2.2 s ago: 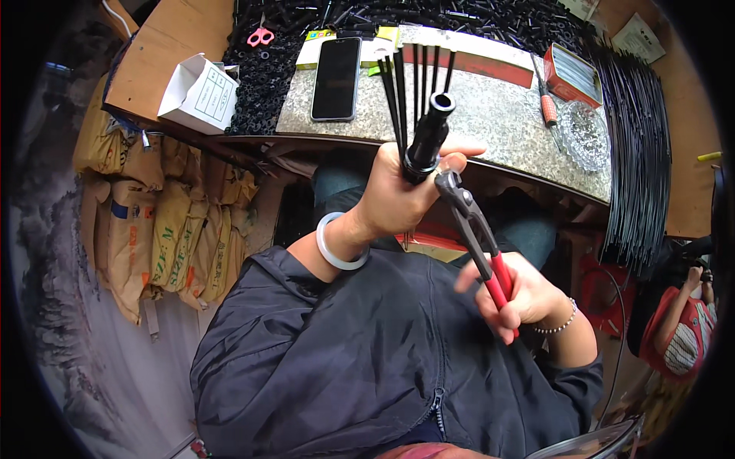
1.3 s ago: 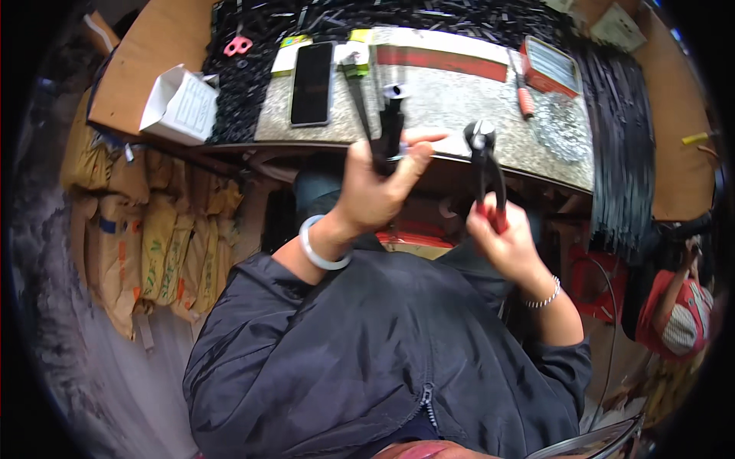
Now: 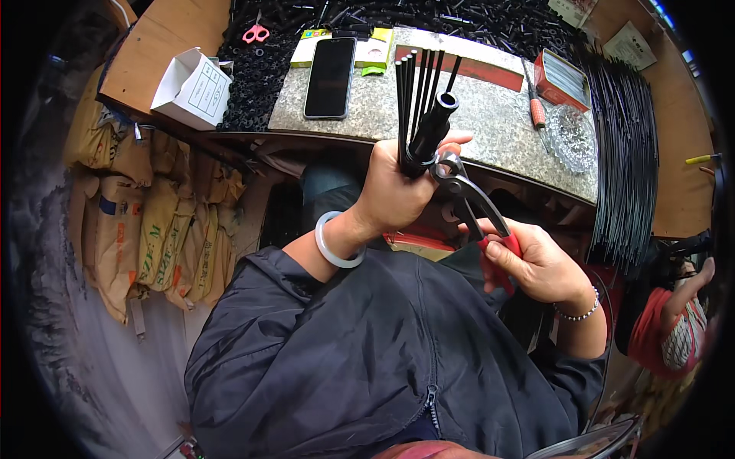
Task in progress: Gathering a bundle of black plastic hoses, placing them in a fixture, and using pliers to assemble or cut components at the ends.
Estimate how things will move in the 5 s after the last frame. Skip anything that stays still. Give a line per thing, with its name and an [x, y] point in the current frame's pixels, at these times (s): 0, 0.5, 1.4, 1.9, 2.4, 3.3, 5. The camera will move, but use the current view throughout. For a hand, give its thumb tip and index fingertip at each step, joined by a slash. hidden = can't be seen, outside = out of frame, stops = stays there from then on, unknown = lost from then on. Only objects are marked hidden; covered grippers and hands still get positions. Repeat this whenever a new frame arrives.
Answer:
bundle of black rods with tubular hub: [417, 151] [421, 153] [422, 155] [428, 157] [438, 169] [435, 169] [408, 137]
red-handled pliers: [478, 213] [473, 209] [569, 128] [589, 128] [456, 265] [466, 254] [481, 187]
left hand: [453, 153]/[465, 139] [452, 162]/[465, 150] [465, 157]/[473, 144] [471, 159]/[478, 146] [473, 180]/[485, 159] [469, 182]/[475, 166] [441, 150]/[455, 146]
right hand: [485, 245]/[464, 230] [470, 236]/[473, 258] [575, 145]/[587, 150] [586, 132]/[589, 141] [452, 195]/[467, 174] [447, 188]/[462, 166] [494, 220]/[505, 230]

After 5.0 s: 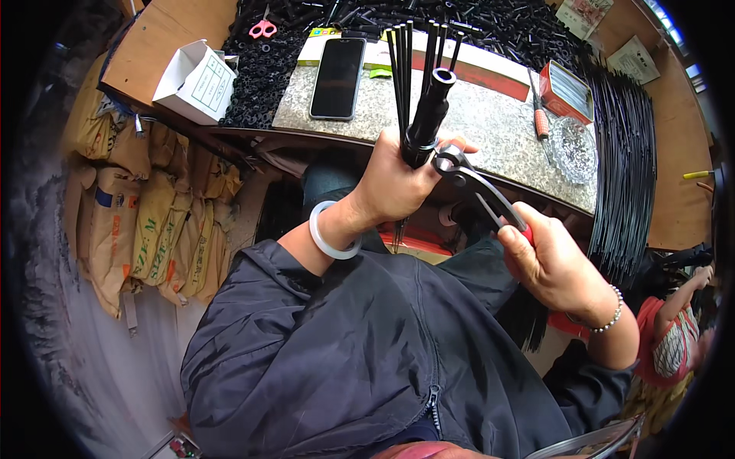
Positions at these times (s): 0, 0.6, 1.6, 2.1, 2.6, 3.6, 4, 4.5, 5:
bundle of black rods with tubular hub: [418, 143] [319, 115] [373, 133] [384, 142] [325, 121] [459, 235] [532, 183] [491, 234] [520, 195]
red-handled pliers: [488, 197] [494, 141] [506, 171] [465, 197] [486, 154] [499, 135] stops
left hand: [450, 158]/[464, 155] [352, 82]/[387, 67] [414, 117]/[432, 105] [425, 139]/[440, 130] [357, 90]/[388, 74] [518, 233]/[535, 168] [513, 192]/[535, 169] [386, 115]/[386, 96] [251, 97]/[245, 97]
right hand: [500, 230]/[509, 240] [512, 164]/[522, 138] [537, 206]/[514, 212] [516, 241]/[508, 250] [514, 194]/[520, 195] [434, 221]/[436, 231] [555, 205]/[540, 133] [599, 236]/[576, 202] [549, 194]/[558, 168]

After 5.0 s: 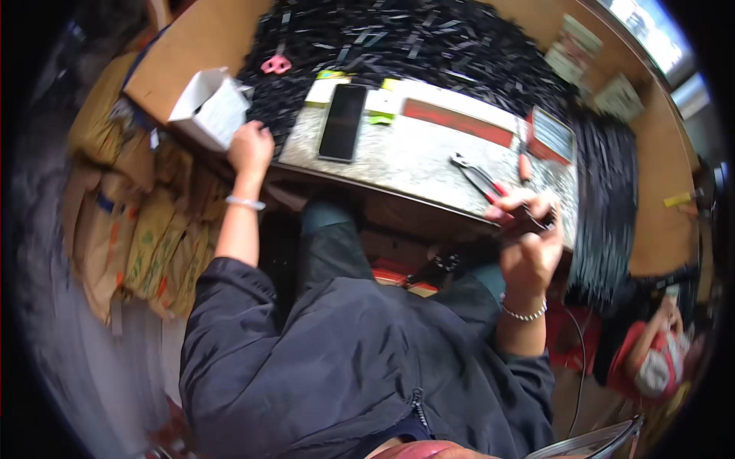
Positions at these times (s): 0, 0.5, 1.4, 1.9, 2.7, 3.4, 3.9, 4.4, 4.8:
bundle of black rods with tubular hub: [500, 235] [500, 232] [489, 230] [491, 239] [483, 245] [482, 238] [476, 248] [484, 242] [472, 195]
small black plastic cap: hidden [466, 113] [518, 193] [519, 204] [510, 214] [506, 194] [503, 192] [509, 200] [490, 180]
left hand: [264, 128]/[259, 126] [441, 105]/[466, 91] [509, 211]/[529, 179] [507, 221]/[525, 195] [499, 234]/[519, 196] [501, 208]/[515, 181] [504, 211]/[514, 180] [507, 219]/[539, 129] [493, 186]/[518, 121]
right hand: [523, 234]/[534, 211] [480, 233]/[496, 226] [479, 224]/[481, 209] [510, 230]/[498, 212] [498, 241]/[479, 204] [508, 221]/[505, 211] [495, 231]/[494, 220] [494, 246]/[441, 245] [453, 211]/[457, 191]

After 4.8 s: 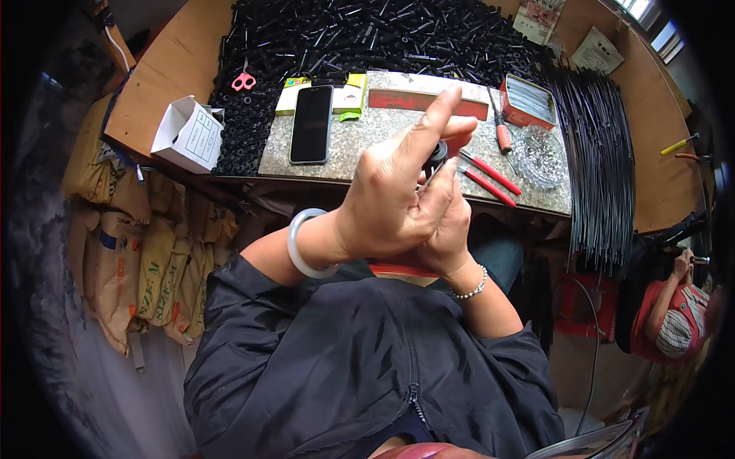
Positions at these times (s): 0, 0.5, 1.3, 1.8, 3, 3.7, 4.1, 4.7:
bundle of black rods with tubular hub: [430, 172] [409, 196] [376, 170] [381, 162] [390, 197] [362, 188] [384, 196] [411, 196]
red-handled pliers: [473, 172] [473, 172] [479, 170] [465, 191] [441, 238] [478, 184] [525, 146] [486, 217]
small black plastic cap: [438, 151] [415, 181] [377, 155] [384, 147] [394, 185] [361, 176] [385, 183] [416, 183]
left hand: [445, 157]/[452, 83] [442, 172]/[455, 162] [406, 143]/[422, 129] [404, 139]/[418, 127] [422, 175]/[433, 155] [393, 159]/[403, 143] [417, 170]/[427, 151] [441, 176]/[449, 160]
right hand: [418, 192]/[422, 171] [430, 220]/[469, 164] [486, 208]/[494, 194] [490, 228]/[501, 208] [448, 280]/[449, 218] [484, 207]/[491, 206] [544, 160]/[546, 157] [477, 185]/[481, 179]

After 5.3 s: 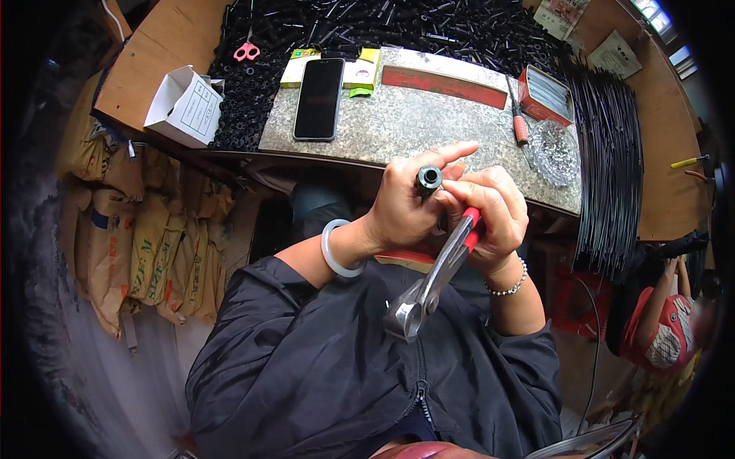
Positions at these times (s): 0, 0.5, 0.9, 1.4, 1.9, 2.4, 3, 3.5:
bundle of black rods with tubular hub: [424, 192] [418, 179] [402, 154] [411, 161] [407, 153] [417, 154] [232, 140] hidden
red-handled pliers: [442, 270] [484, 111] [476, 206] [485, 203] [485, 195] [501, 158] [505, 140] [511, 138]
small black plastic cap: [430, 178] [423, 163] [405, 139] [418, 146] [413, 136] [431, 124] hidden hidden
left hand: [474, 196]/[469, 144] [462, 166]/[465, 132] [441, 131]/[453, 116] [441, 135]/[452, 121] [440, 130]/[451, 117] [451, 152]/[453, 122] [257, 147]/[219, 104] [292, 318]/[277, 300]
right hand: [434, 201]/[450, 183] [449, 159]/[464, 126] [485, 245]/[469, 213] [497, 245]/[500, 247] [495, 232]/[507, 227] [511, 184]/[521, 162] [517, 168]/[523, 148] [524, 163]/[527, 146]

